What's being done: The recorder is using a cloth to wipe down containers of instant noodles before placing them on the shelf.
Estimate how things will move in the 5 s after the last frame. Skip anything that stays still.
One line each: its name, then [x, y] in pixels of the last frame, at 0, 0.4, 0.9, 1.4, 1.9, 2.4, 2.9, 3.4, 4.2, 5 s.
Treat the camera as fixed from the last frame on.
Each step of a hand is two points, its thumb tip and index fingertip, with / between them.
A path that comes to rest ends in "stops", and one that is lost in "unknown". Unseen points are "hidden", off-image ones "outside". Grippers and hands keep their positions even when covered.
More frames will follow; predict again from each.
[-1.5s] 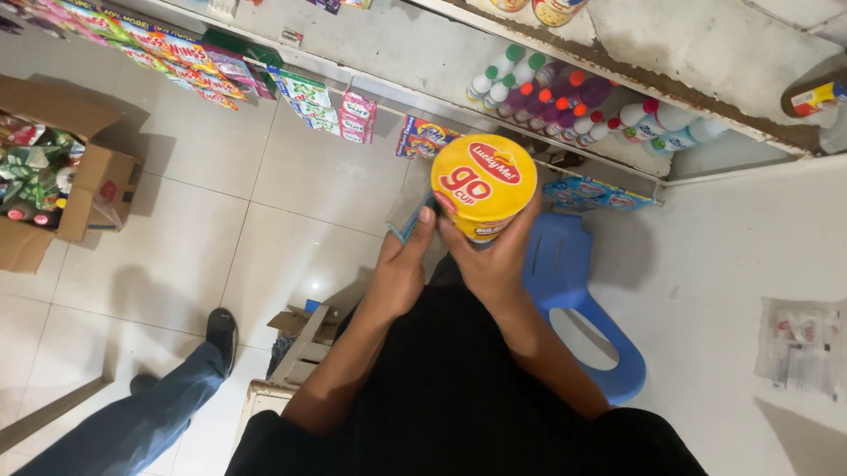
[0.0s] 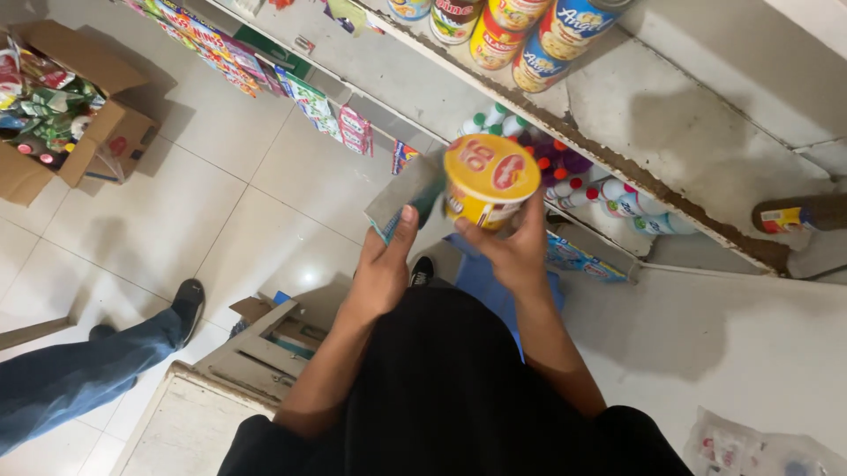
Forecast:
yellow instant noodle cup: [488, 180] [489, 220] [481, 228] [468, 256] [453, 252] [448, 264] [424, 265] [390, 247] [477, 206] outside
gray and blue cloth: [406, 198] [419, 220] [414, 226] [444, 221] [427, 216] [423, 225] [394, 224] [346, 200] [403, 235] outside
left hand: [411, 201]/[436, 208] [438, 215]/[453, 199] [430, 231]/[443, 218] [439, 230]/[429, 270] [416, 238]/[415, 274] [405, 240]/[412, 274] [377, 238]/[384, 274] [336, 207]/[327, 258] [389, 193]/[433, 210] outside
right hand: [451, 232]/[505, 174] [468, 274]/[524, 185] [459, 276]/[497, 199] [447, 278]/[465, 225] [435, 274]/[454, 221] [429, 283]/[451, 233] [403, 282]/[433, 240] [372, 272]/[394, 225] [438, 242]/[501, 211] outside

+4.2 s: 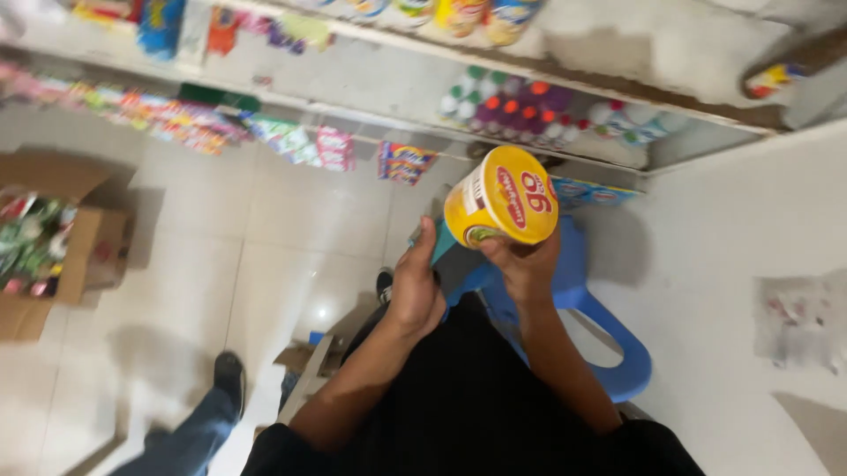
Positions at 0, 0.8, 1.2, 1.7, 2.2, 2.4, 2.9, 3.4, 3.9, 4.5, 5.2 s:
yellow instant noodle cup: [503, 198] outside hidden hidden hidden hidden hidden hidden outside [781, 465] [769, 298]
gray and blue cloth: [450, 251] outside hidden hidden hidden hidden hidden hidden outside [716, 377] [743, 246]
left hand: [424, 217]/[466, 218] outside unknown
right hand: [480, 244]/[526, 194] outside unknown

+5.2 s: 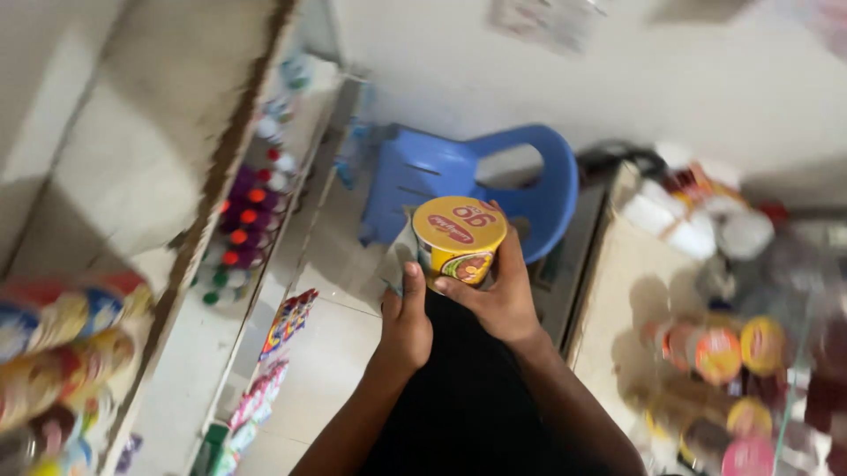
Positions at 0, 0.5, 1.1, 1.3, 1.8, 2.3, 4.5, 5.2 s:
yellow instant noodle cup: [458, 239] [193, 340] [166, 316] [197, 185] [223, 135] [224, 126] [225, 137] [184, 57]
gray and blue cloth: [400, 259] [238, 351] [224, 374] [258, 361] [286, 345] [295, 326] [330, 337] [347, 259]
left hand: [410, 270]/[426, 263] [242, 351]/[281, 327] [211, 388]/[250, 353] [249, 389]/[289, 367] [275, 361]/[323, 358] [284, 339]/[318, 329] [305, 339]/[322, 337] [329, 256]/[347, 267]
right hand: [433, 294]/[482, 213] [275, 357]/[259, 267] [243, 321]/[206, 261] [241, 215]/[229, 153] [262, 165]/[238, 114] [255, 161]/[251, 118] [263, 182]/[272, 128] [368, 257]/[372, 203]

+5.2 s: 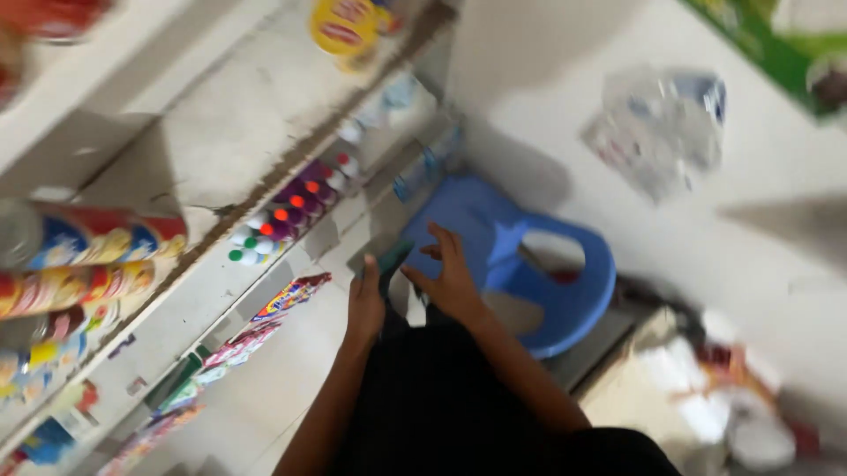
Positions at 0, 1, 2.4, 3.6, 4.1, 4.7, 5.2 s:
gray and blue cloth: [385, 263] [684, 385] outside outside outside outside outside
left hand: [373, 255]/[380, 269] [727, 391]/[667, 380] outside outside outside outside outside
right hand: [405, 271]/[432, 225] [668, 405]/[712, 394] outside outside outside outside outside

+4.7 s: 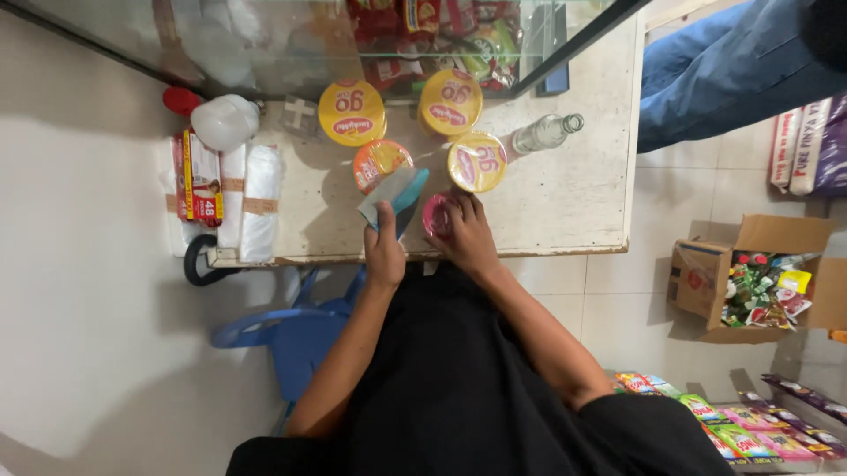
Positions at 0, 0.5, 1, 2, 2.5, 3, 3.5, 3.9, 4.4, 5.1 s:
gray and blue cloth: [394, 197] [386, 197] [389, 201] [362, 282] [345, 349] [342, 311] [324, 286] [230, 408] outside outside
pink instant noodle cup: [442, 216] [399, 344] [399, 344] [399, 344] [399, 344] [399, 344] [399, 344] [399, 344] [399, 344] hidden
yellow instant noodle cup with shiny lid: [476, 161] [467, 153] [496, 163] [470, 317] [470, 317] [470, 317] [470, 317] [470, 317] [470, 317] hidden
yellow instant noodle cup: [450, 102] [450, 102] [450, 102] [423, 232] [411, 292] [401, 394] hidden outside hidden outside
left hand: [395, 181]/[398, 203] [381, 184]/[393, 190] [378, 200]/[395, 198] [349, 288]/[363, 287] [324, 360]/[351, 351] [312, 322]/[337, 314] [322, 314]/[358, 288] [232, 448]/[272, 402] outside outside
right hand: [423, 234]/[442, 205] [443, 185]/[501, 151] [449, 182]/[488, 164] [401, 236]/[443, 208] [387, 289]/[418, 262] [398, 294]/[434, 261] [349, 375]/[403, 271] [245, 448]/[278, 330] outside outside

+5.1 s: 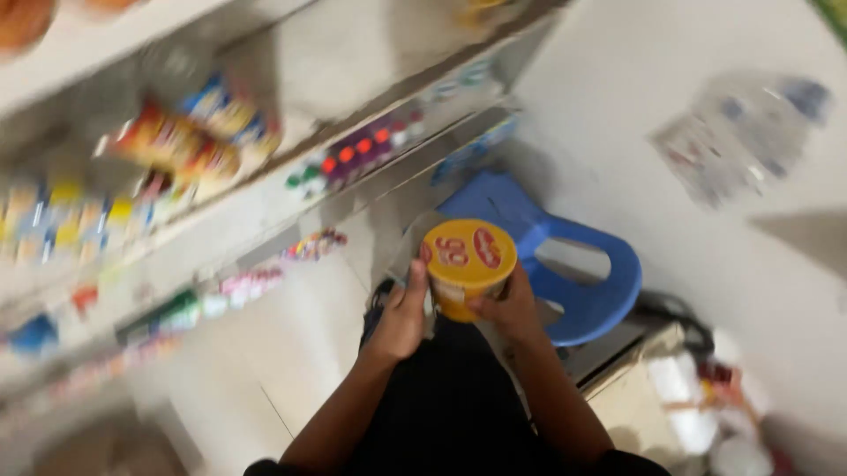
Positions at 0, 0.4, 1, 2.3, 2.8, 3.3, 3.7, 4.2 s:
gray and blue cloth: [413, 262] [324, 352] [240, 420] [182, 441] [215, 434] [213, 430] [229, 411] [187, 456]
yellow instant noodle cup: [468, 266] [386, 307] [310, 340] [308, 316] [316, 333] [319, 315] [304, 350] [290, 341]
left hand: [424, 260]/[440, 248] [335, 344]/[350, 306] [232, 422]/[257, 368] [178, 453]/[247, 426] [206, 451]/[273, 434] [206, 449]/[220, 383] [222, 426]/[259, 374] [162, 469]/[201, 395]
right hand: [463, 306]/[486, 245] [403, 340]/[388, 253] [338, 345]/[317, 294] [316, 365]/[311, 317] [317, 371]/[316, 325] [330, 357]/[328, 310] [309, 408]/[304, 311] [294, 380]/[302, 328]

